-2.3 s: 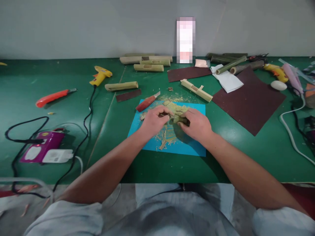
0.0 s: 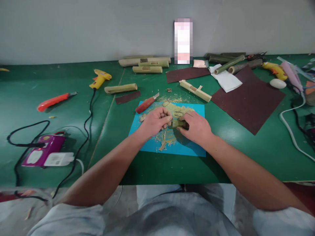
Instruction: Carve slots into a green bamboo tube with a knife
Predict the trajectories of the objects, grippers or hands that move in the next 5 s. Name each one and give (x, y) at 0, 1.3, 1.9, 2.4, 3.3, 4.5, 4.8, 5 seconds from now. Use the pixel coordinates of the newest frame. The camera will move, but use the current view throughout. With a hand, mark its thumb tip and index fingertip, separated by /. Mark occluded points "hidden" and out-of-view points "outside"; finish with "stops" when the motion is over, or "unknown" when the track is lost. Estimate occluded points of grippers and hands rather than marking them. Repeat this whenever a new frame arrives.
short green bamboo tube: (180, 123) (182, 121) (181, 120) (179, 120) (180, 122) (178, 129) stops
small folded piece of brown sandpaper: (165, 117) (169, 119) (168, 117) (163, 115) (165, 117) (162, 131) (161, 130) (165, 128)
left hand: (173, 117)/(171, 117) (175, 120)/(177, 112) (175, 119)/(176, 110) (170, 113)/(170, 107) (173, 119)/(170, 119) (170, 128)/(174, 130) stops

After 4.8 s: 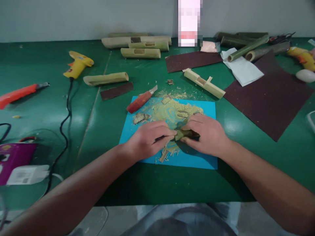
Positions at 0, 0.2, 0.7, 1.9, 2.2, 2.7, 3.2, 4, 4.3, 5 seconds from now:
small folded piece of brown sandpaper: (162, 138) (168, 135) (166, 136) (167, 136) (163, 138) (169, 133) stops
right hand: (181, 137)/(184, 133) (181, 136)/(185, 133) (185, 137)/(181, 124) (181, 137)/(183, 133) (181, 136)/(184, 131) stops

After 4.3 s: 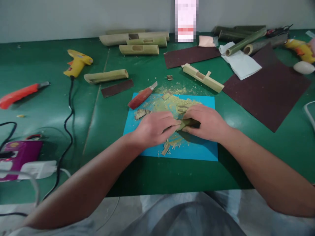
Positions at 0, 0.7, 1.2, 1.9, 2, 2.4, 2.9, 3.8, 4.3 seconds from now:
small folded piece of brown sandpaper: (169, 128) (171, 126) (166, 129) (162, 130) (162, 131) (163, 131) (161, 127) (164, 121) (168, 124)
left hand: (177, 128)/(179, 128) (177, 126)/(179, 128) (177, 128)/(179, 124) (172, 128)/(176, 127) (174, 128)/(179, 127) (172, 128)/(177, 124) (169, 123)/(173, 123) (174, 119)/(175, 114) (175, 120)/(177, 120)

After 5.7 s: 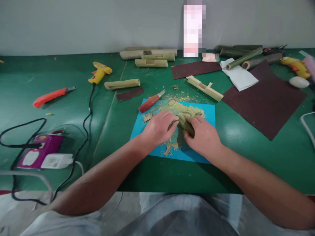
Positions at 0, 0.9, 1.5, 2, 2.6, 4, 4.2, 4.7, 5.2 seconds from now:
short green bamboo tube: (186, 125) (188, 125) (190, 125) (187, 125) (189, 125) (188, 121) (187, 116) (185, 117) (187, 124)
small folded piece of brown sandpaper: (172, 125) (172, 111) (173, 123) hidden hidden (168, 117) (170, 110) (167, 108) (171, 116)
left hand: (177, 122)/(179, 121) (179, 110)/(183, 110) (180, 121)/(183, 121) (176, 120)/(181, 121) (184, 125)/(185, 126) (178, 114)/(179, 115) (177, 112)/(176, 102) (175, 108)/(172, 103) (181, 115)/(180, 109)
right hand: (186, 130)/(185, 124) (192, 132)/(193, 126) (193, 130)/(192, 127) (191, 130)/(189, 128) (190, 129)/(190, 127) (190, 128)/(189, 119) (190, 125)/(190, 116) (189, 125)/(184, 113) (187, 131)/(185, 117)

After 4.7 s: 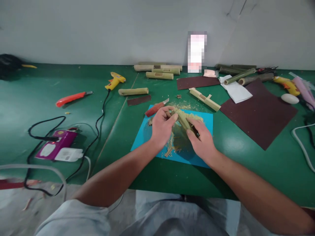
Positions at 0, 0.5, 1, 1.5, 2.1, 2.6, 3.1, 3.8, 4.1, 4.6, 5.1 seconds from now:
short green bamboo tube: (186, 123) (187, 129) (186, 131) (188, 131) (187, 130) (188, 131) (187, 132) (188, 131) (188, 133) (188, 130) (187, 129)
small folded piece of brown sandpaper: (170, 114) (173, 121) (173, 121) (173, 125) hidden hidden hidden hidden hidden hidden hidden
left hand: (177, 115)/(174, 110) (181, 121)/(182, 115) (180, 122)/(180, 122) (179, 124)/(182, 123) (180, 124)/(182, 124) (182, 129)/(185, 129) (182, 130)/(184, 129) (183, 130)/(183, 131) (182, 130)/(184, 130) (182, 129)/(183, 129) (182, 129)/(184, 128)
right hand: (188, 130)/(185, 119) (187, 136)/(185, 123) (186, 138)/(186, 126) (187, 137)/(188, 128) (187, 137)/(188, 129) (188, 137)/(188, 131) stops

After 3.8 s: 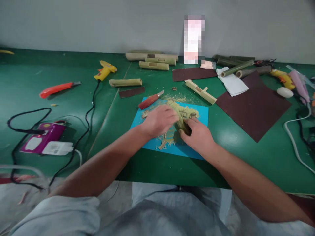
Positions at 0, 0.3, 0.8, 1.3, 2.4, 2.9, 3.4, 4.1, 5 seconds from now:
small folded piece of brown sandpaper: hidden hidden hidden hidden (161, 110) (164, 112) (163, 111) (168, 117) (175, 128)
left hand: (177, 123)/(177, 124) (176, 124)/(178, 124) (176, 122)/(177, 123) (176, 122)/(178, 121) (167, 111)/(168, 107) (170, 113)/(171, 110) (168, 112)/(170, 105) (173, 114)/(176, 113) (178, 124)/(183, 122)
right hand: (181, 131)/(181, 124) (181, 131)/(181, 125) (182, 131)/(182, 126) (181, 131)/(181, 125) (182, 130)/(182, 122) (183, 128)/(183, 121) (186, 125)/(186, 117) (181, 128)/(182, 121) (181, 130)/(182, 124)

